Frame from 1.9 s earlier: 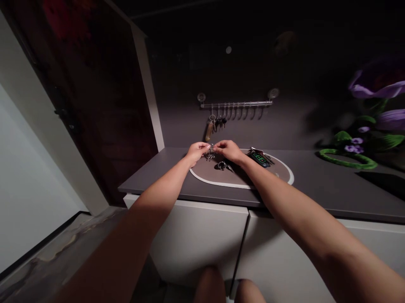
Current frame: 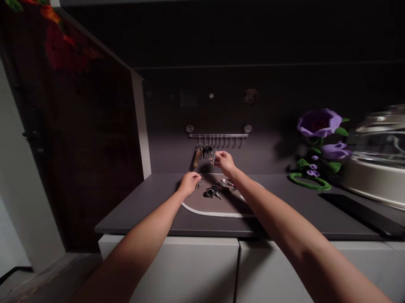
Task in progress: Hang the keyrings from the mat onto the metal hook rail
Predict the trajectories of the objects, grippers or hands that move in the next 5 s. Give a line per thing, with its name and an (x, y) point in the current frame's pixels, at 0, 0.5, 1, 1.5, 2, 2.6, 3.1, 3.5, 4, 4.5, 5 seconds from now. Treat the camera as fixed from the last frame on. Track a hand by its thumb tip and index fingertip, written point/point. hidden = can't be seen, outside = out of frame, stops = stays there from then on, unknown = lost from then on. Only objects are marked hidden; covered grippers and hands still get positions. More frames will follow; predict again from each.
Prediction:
left hand: (200, 177)/(201, 179) (200, 177)/(201, 179) (199, 177)/(200, 179) (199, 177)/(199, 178) (197, 176)/(198, 178) (198, 180)/(198, 181) (201, 184)/(199, 184) (200, 185)/(199, 182) (200, 179)/(198, 177) (200, 173)/(199, 171) (205, 175)/(202, 173)
right hand: (214, 152)/(217, 154) (216, 144)/(216, 144) (215, 147)/(215, 147) (215, 149)/(216, 149) unknown

